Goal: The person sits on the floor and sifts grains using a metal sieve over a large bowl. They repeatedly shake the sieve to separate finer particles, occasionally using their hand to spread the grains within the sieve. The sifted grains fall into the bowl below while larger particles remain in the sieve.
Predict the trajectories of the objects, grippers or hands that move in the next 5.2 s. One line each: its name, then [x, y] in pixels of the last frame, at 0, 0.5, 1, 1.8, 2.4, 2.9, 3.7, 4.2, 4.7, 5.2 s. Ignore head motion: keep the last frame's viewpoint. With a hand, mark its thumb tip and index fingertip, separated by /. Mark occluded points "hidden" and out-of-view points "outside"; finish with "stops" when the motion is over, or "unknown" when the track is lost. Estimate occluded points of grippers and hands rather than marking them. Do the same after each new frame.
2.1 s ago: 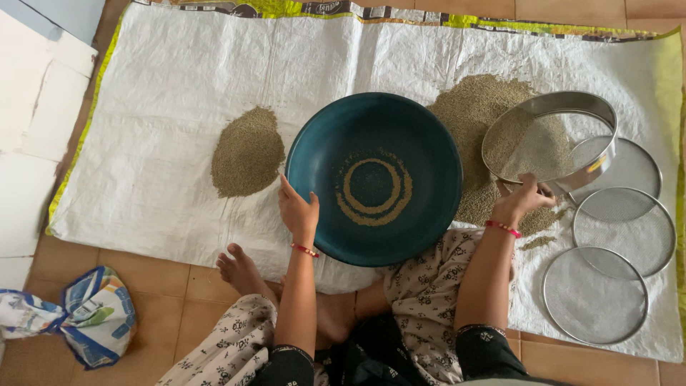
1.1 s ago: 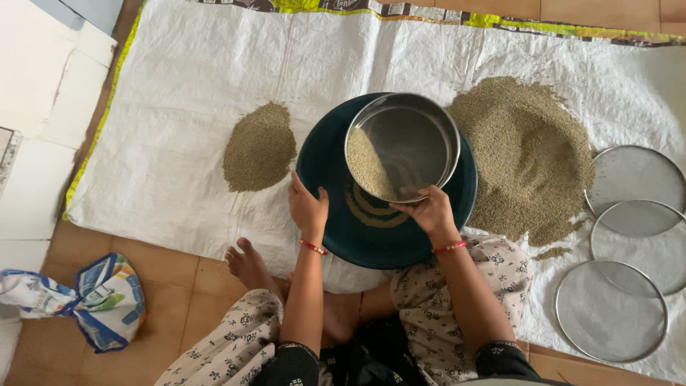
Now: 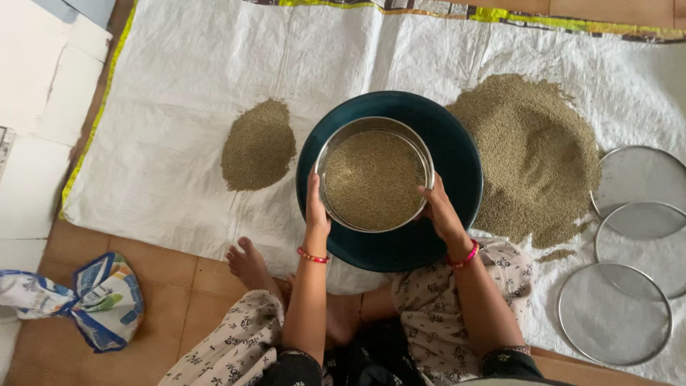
round steel sieve with deep rim: [375, 175] [393, 167] [414, 167] [350, 166] [373, 169] [353, 173] [415, 171] [412, 170] [404, 171] [398, 169]
left hand: [313, 175]/[319, 161] [327, 176]/[330, 162] [343, 178]/[352, 163] [282, 166]/[298, 148] [307, 171]/[321, 159] [289, 171]/[305, 157] [339, 185]/[351, 170] [338, 186]/[347, 170] [324, 186]/[338, 169] [328, 188]/[336, 170]
right hand: [423, 186]/[424, 169] [454, 166]/[439, 154] [480, 166]/[460, 158] [444, 176]/[409, 163] [467, 172]/[431, 159] [452, 178]/[412, 169] [483, 169]/[457, 155] [473, 168]/[454, 162] [467, 169]/[445, 162] [466, 175]/[445, 158]

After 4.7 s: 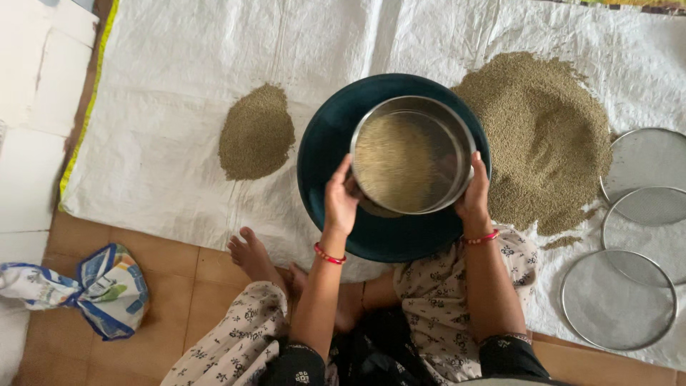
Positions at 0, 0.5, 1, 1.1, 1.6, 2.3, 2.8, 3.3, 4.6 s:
round steel sieve with deep rim: [413, 155] [407, 154] [385, 159] [421, 157] [407, 160] [397, 159] [393, 169] [412, 147] [417, 142]
left hand: [329, 173]/[344, 154] [333, 175]/[341, 155] [314, 169]/[325, 154] [351, 176]/[357, 156] [337, 177]/[346, 154] [328, 174]/[332, 152] [343, 178]/[334, 150] [353, 179]/[352, 168] [331, 183]/[331, 172]
right hand: [481, 153]/[456, 145] [480, 161]/[456, 142] [474, 158]/[439, 150] [487, 157]/[470, 149] [475, 157]/[447, 149] [468, 157]/[442, 150] [435, 192]/[428, 173] [446, 186]/[449, 159] [449, 181]/[452, 156]

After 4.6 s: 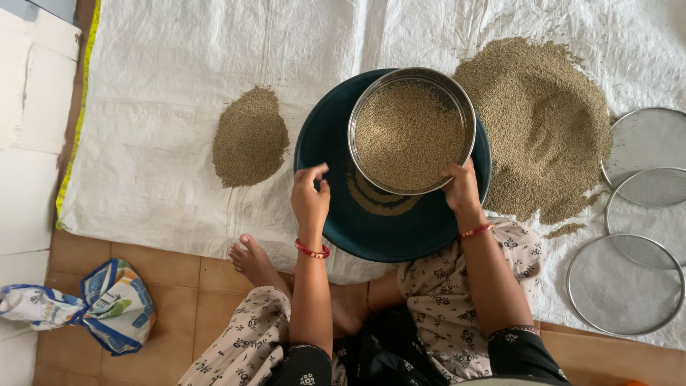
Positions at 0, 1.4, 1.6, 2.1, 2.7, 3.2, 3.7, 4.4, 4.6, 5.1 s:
round steel sieve with deep rim: [412, 132] [408, 155] [352, 164] [355, 157] [372, 155] [361, 159] [359, 161] [407, 149] [415, 147] [423, 151]
left hand: [325, 180]/[325, 169] [326, 173]/[342, 153] [278, 177]/[295, 153] [281, 169]/[295, 147] [302, 173]/[312, 155] [287, 175]/[301, 154] [290, 176]/[299, 155] [331, 172]/[344, 150] [336, 170]/[348, 149] [341, 173]/[353, 154]
right hand: [446, 170]/[449, 145] [486, 144]/[457, 141] [451, 153]/[408, 149] [454, 150]/[412, 146] [464, 146]/[429, 140] [460, 152]/[418, 142] [460, 150]/[416, 147] [502, 135]/[455, 131] [505, 136]/[460, 129] [497, 138]/[463, 133]

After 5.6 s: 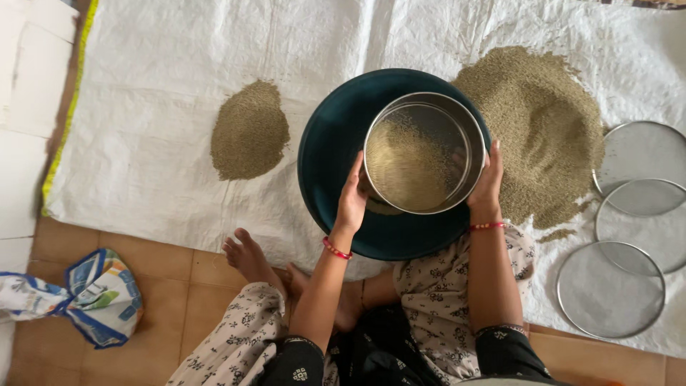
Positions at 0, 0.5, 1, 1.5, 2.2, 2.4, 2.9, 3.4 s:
round steel sieve with deep rim: [424, 153] [410, 160] [415, 159] [418, 158] [417, 159] [417, 159] [403, 169] [389, 181]
left hand: [353, 175]/[361, 154] [351, 178]/[349, 156] [367, 188]/[352, 154] [370, 188]/[357, 154] [370, 188]/[355, 154] [369, 188]/[355, 155] [399, 188]/[387, 152] [396, 183]/[395, 167]
right hand: [496, 143]/[461, 143] [454, 163]/[452, 149] [462, 172]/[460, 143] [463, 170]/[458, 147] [462, 172]/[458, 142] [462, 172]/[458, 143] [449, 176]/[452, 148] [438, 183]/[436, 156]

